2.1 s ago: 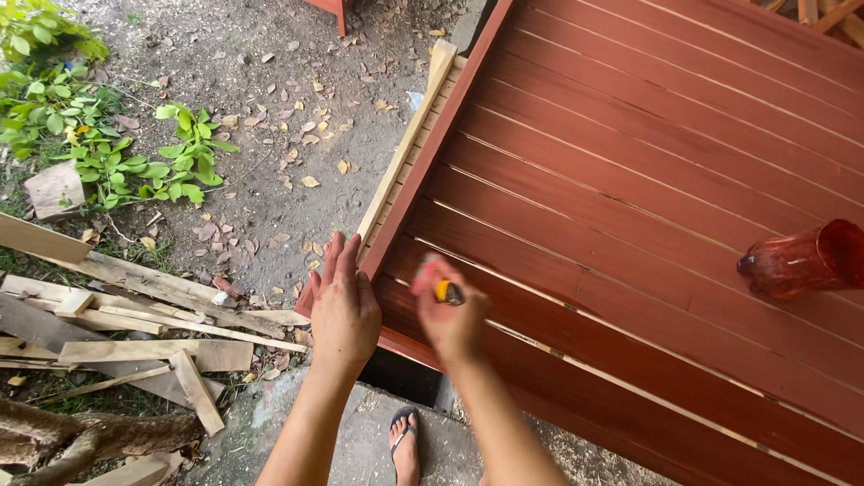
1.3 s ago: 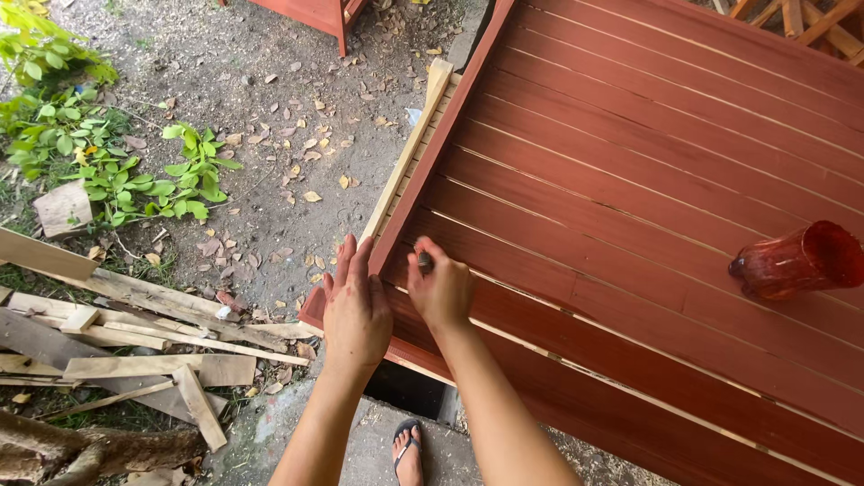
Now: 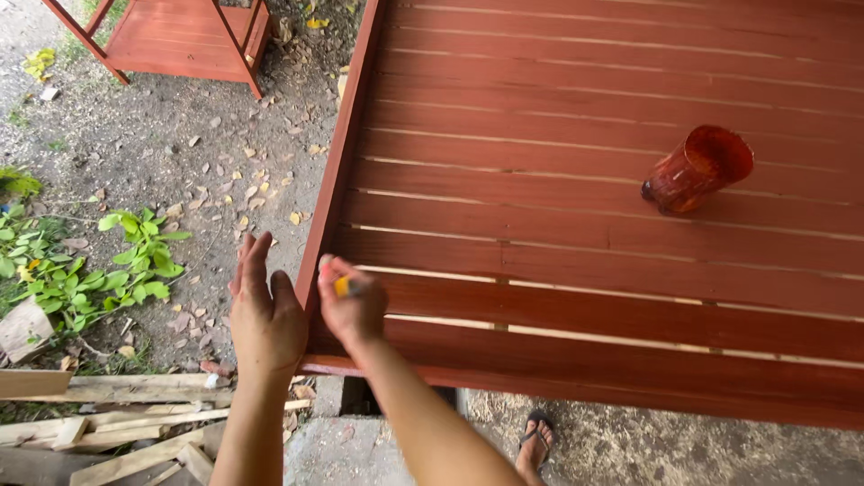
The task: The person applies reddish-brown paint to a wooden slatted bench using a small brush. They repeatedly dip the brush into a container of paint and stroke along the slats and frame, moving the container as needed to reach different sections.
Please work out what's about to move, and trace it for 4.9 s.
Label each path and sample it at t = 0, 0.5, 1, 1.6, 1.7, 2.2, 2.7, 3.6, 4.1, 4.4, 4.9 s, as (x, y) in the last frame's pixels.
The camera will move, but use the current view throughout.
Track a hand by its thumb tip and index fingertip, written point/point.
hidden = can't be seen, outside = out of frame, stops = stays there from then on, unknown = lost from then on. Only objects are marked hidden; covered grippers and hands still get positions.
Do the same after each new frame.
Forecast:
paintbrush with yellow and black handle: (343, 282) (504, 308) (795, 361) outside outside outside outside outside outside outside outside
red-stained plastic paint cup: (697, 170) (697, 170) (697, 170) (642, 194) (642, 193) (829, 251) outside outside outside outside outside
left hand: (278, 273)/(266, 235) (404, 257)/(400, 219) (662, 298)/(644, 243) (656, 219)/(595, 190) (657, 212)/(596, 191) (824, 292)/(769, 236) outside outside outside outside outside
right hand: (327, 274)/(337, 259) (501, 307)/(510, 290) (793, 359)/(802, 348) outside outside outside outside outside outside outside outside

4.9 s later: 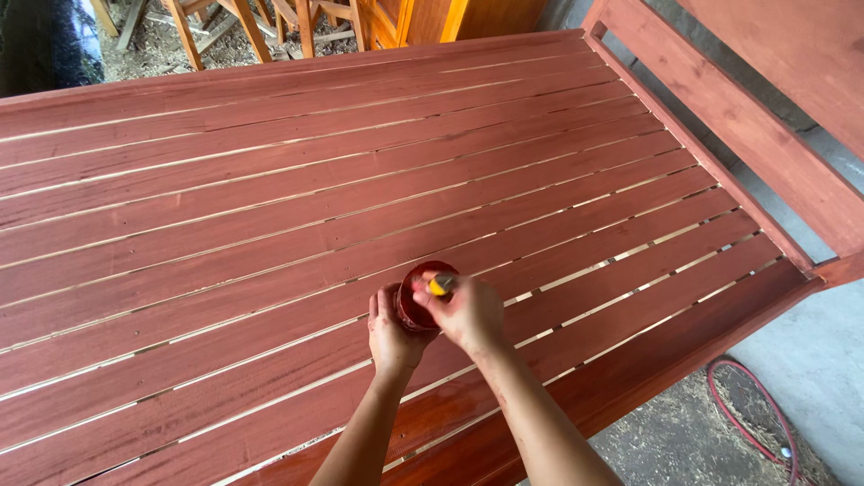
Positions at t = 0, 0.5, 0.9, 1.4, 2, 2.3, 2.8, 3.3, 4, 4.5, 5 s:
paintbrush with yellow and black handle: (435, 286) (452, 271) (467, 264) (561, 295) (652, 299) (683, 293) (774, 257) (749, 269) (754, 261) (651, 307) (441, 399)
red-stained plastic paint cup: (424, 297) (423, 280) (421, 281) (416, 290) (414, 277) stops
left hand: (442, 320)/(402, 286) (443, 310)/(405, 277) (439, 315)/(402, 272) (430, 331)/(371, 308) (558, 291)/(555, 271) (601, 275)/(596, 255) (636, 271)/(629, 248) (642, 274)/(633, 253) (630, 278)/(622, 255) (557, 307)/(558, 280) (394, 444)/(389, 402)
right hand: (412, 291)/(422, 276) (446, 271)/(449, 254) (455, 270)/(465, 251) (585, 297)/(573, 299) (666, 291)/(655, 294) (695, 282)/(682, 285) (771, 257)/(773, 249) (738, 280)/(741, 254) (747, 262)/(749, 244) (645, 309)/(642, 295) (438, 404)/(429, 378)

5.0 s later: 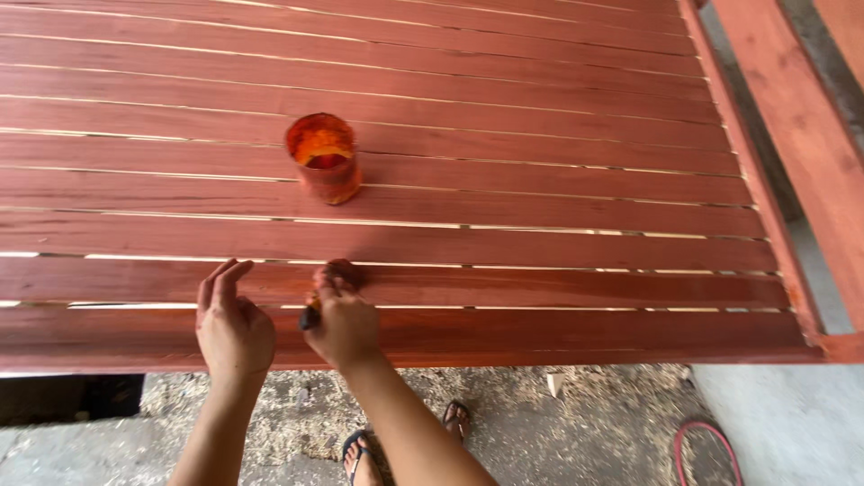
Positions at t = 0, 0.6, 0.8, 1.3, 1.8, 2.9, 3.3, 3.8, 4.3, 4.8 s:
paintbrush with yellow and black handle: (320, 296) (412, 284) (540, 291) (756, 299) (621, 312) (571, 291) (549, 291) (258, 246) (394, 269) (451, 268)
left hand: (233, 300)/(245, 263) (259, 337)/(251, 294) (351, 304)/(351, 268) (470, 289)/(480, 258) (439, 286)/(451, 253) (314, 299)/(320, 267) (300, 298)/(303, 264) (129, 367)/(121, 326) (159, 336)/(152, 297) (265, 296)/(267, 261)
right hand: (313, 297)/(319, 273) (410, 281)/(412, 271) (541, 287)/(540, 278) (753, 293)/(765, 288) (612, 308)/(615, 291) (570, 290)/(575, 278) (536, 282)/(540, 275) (235, 239)/(244, 239) (395, 266)/(399, 256) (447, 265)/(452, 259)

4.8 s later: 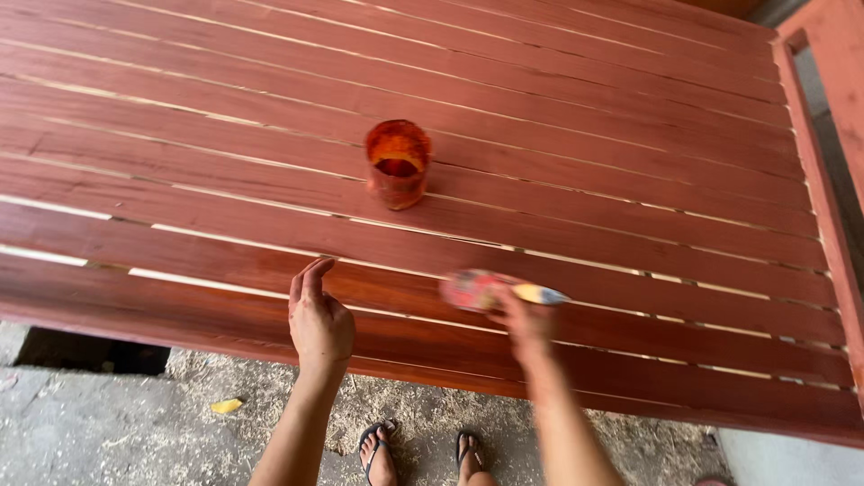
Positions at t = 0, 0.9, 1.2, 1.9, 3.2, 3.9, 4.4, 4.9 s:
paintbrush with yellow and black handle: (499, 292) (809, 387) (735, 361) (690, 362) (694, 347) (772, 367) (798, 396) (726, 369)
left hand: (323, 296)/(330, 262) (600, 301)/(617, 273) (598, 288)/(613, 262) (537, 286)/(551, 257) (588, 308)/(581, 270) (638, 307)/(627, 272) (661, 312)/(654, 276) (682, 304)/(677, 268)
right hand: (497, 288)/(501, 282) (812, 383)/(811, 374) (745, 359)/(732, 348) (699, 367)/(686, 350) (700, 344)/(695, 336) (772, 360)/(765, 355) (800, 396)/(788, 381) (721, 369)/(721, 348)

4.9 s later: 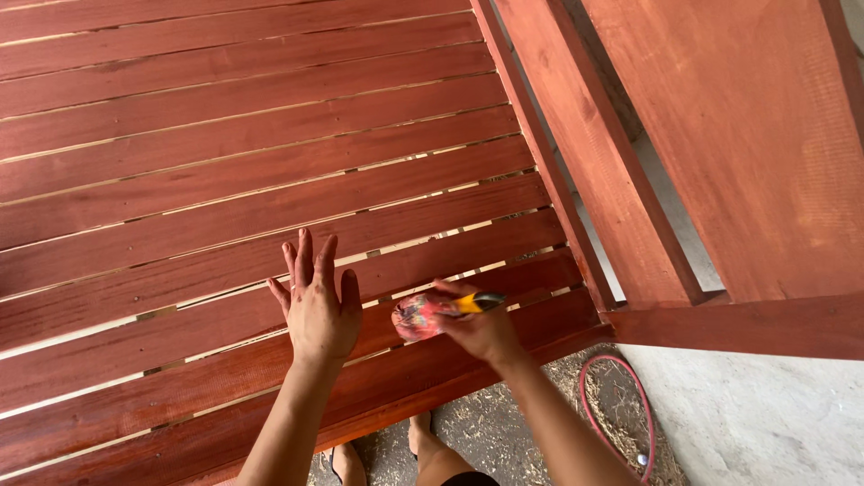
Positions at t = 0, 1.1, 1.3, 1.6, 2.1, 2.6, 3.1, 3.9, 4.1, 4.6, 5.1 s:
paintbrush with yellow and black handle: (444, 311) (503, 314) (569, 279) (572, 283) (535, 316) (500, 350) (544, 281) (135, 378) (251, 322) (205, 329) outside
left hand: (350, 273)/(329, 234) (393, 277)/(376, 241) (390, 279)/(373, 245) (398, 280)/(380, 246) (412, 289)/(398, 252) (397, 285)/(382, 249) (334, 305)/(318, 270) outside outside outside outside
right hand: (434, 316)/(440, 287) (499, 317)/(490, 304) (550, 284)/(546, 266) (557, 282)/(554, 274) (541, 297)/(532, 300) (498, 342)/(500, 326) (528, 274)/(539, 263) (101, 389)/(109, 358) (236, 328)/(239, 300) (175, 339)/(186, 311) outside

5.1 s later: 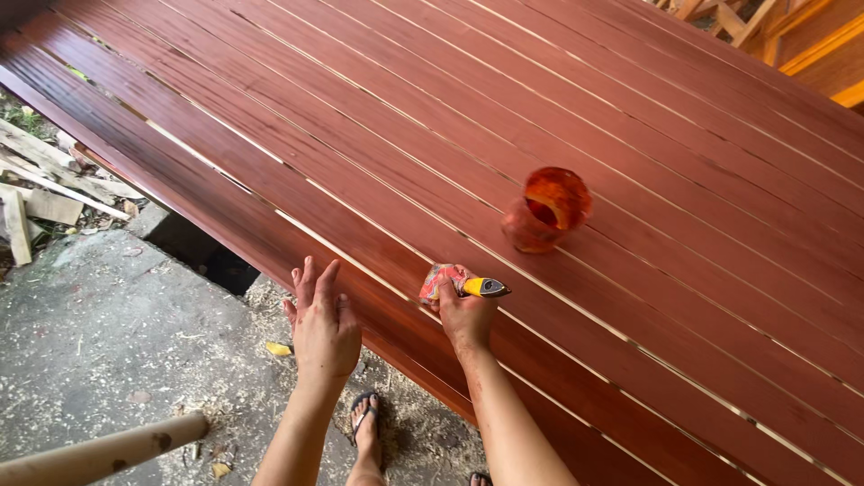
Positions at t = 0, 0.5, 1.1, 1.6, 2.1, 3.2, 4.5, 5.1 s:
paintbrush with yellow and black handle: (456, 286) (301, 194) (475, 315) (665, 469) (686, 326) (556, 261) (479, 342) (549, 300)
red-stained plastic paint cup: (547, 211) (547, 211) (547, 211) (547, 211) (547, 211) (397, 161) (295, 150) (424, 231)
left hand: (339, 298)/(332, 263) (259, 288)/(251, 254) (338, 268)/(336, 233) (491, 309)/(474, 260) (537, 278)/(489, 216) (411, 212)/(385, 148) (325, 201)/(287, 141) (430, 277)/(416, 202)
right hand: (439, 273)/(438, 271) (281, 179)/(300, 166) (463, 310)/(475, 297) (651, 461)/(655, 449) (708, 325)/(678, 307) (565, 253)/(564, 255) (462, 342)/(482, 322) (544, 299)/(554, 276)

